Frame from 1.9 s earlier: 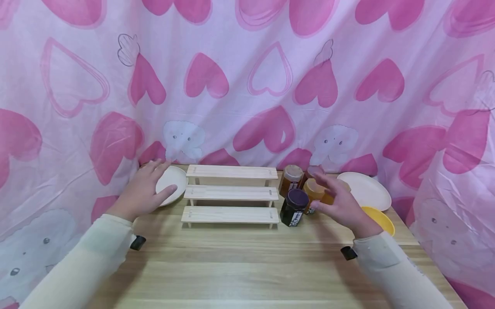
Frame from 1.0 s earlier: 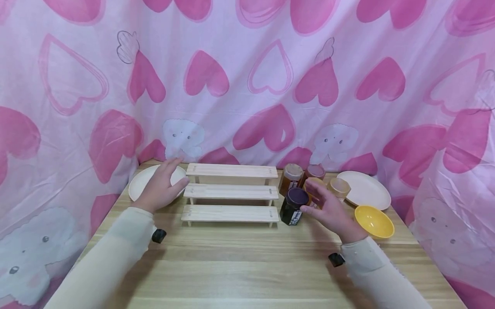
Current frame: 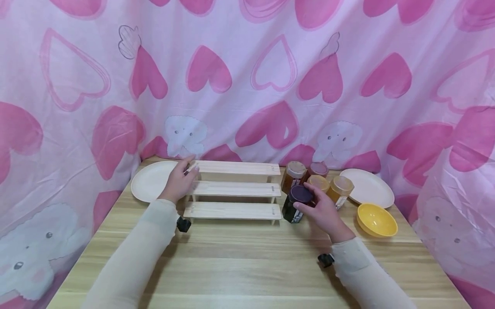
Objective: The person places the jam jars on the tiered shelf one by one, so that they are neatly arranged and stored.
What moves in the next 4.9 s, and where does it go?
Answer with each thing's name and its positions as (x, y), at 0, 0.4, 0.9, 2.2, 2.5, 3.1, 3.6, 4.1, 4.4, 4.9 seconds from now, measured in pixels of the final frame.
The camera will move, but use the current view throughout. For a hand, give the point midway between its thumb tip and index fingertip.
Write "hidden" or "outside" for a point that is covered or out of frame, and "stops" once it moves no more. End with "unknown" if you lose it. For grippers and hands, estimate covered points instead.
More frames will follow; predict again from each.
dark purple jam jar: (296, 204) (297, 204) (296, 204) (296, 204) (297, 206) (297, 208) (299, 204) (296, 194) (292, 186) (278, 173)
right hand: (301, 193) (300, 192) (300, 193) (300, 194) (300, 196) (299, 201) (301, 195) (299, 185) (294, 177) (278, 163)

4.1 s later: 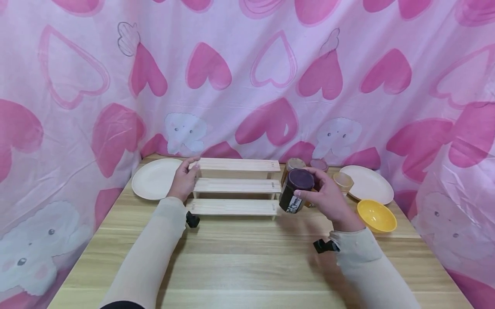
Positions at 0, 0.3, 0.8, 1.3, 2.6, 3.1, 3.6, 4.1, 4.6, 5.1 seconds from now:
dark purple jam jar: (296, 191) (292, 183) (278, 170) (259, 158) (220, 151) (214, 148) stops
right hand: (299, 182) (294, 174) (278, 160) (258, 148) (216, 138) (212, 133) (207, 135) (213, 131) (237, 137) (276, 146)

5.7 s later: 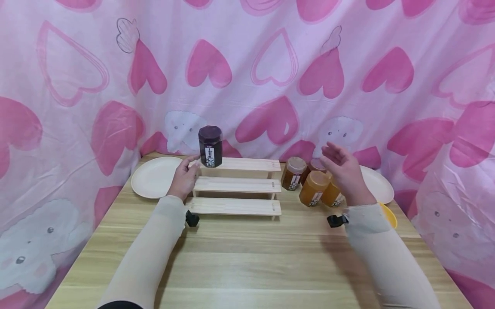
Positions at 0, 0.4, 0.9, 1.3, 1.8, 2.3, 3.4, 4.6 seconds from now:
yellow-orange jam jar with pale lid: (333, 194) (333, 194) (333, 194) (333, 194) (336, 189) (336, 189) (337, 195) (294, 173)
right hand: (326, 149) (350, 155) (354, 168) (351, 174) (346, 178) (342, 180) (339, 184) (295, 158)

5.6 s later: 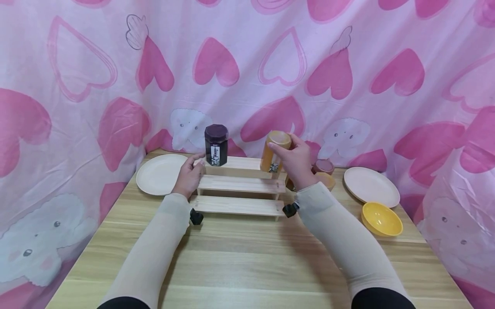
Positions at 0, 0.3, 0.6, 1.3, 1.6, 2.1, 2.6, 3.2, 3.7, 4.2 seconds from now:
right hand: (275, 137) (271, 136) (266, 136) (288, 136) (308, 142) (333, 151) (341, 164) (332, 175) (325, 179) (325, 181)

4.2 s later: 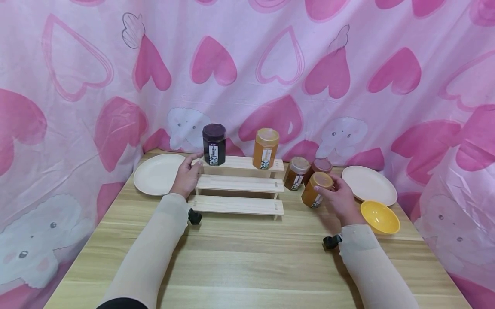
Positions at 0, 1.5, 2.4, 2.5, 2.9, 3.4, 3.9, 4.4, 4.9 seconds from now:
orange jam jar: (317, 190) (299, 188) (265, 180) (262, 179) (251, 175) (242, 173) stops
right hand: (323, 180) (302, 175) (266, 168) (263, 168) (253, 163) (241, 161) (238, 162) (240, 160) (271, 161)

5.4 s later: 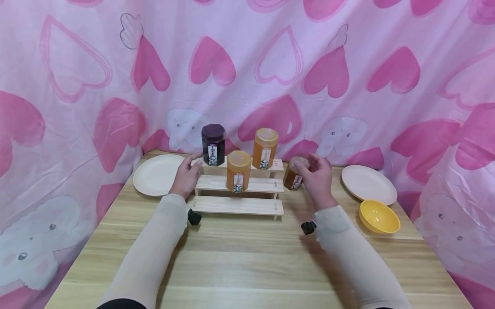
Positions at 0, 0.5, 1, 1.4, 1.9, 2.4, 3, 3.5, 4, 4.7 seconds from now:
amber-brown jam jar: (295, 173) (295, 173) (296, 173) (294, 174) (294, 176) (296, 179) (294, 183) (277, 193) (252, 196) (222, 198)
right hand: (304, 157) (305, 158) (302, 161) (302, 163) (298, 166) (303, 166) (301, 172) (278, 182) (252, 187) (220, 190)

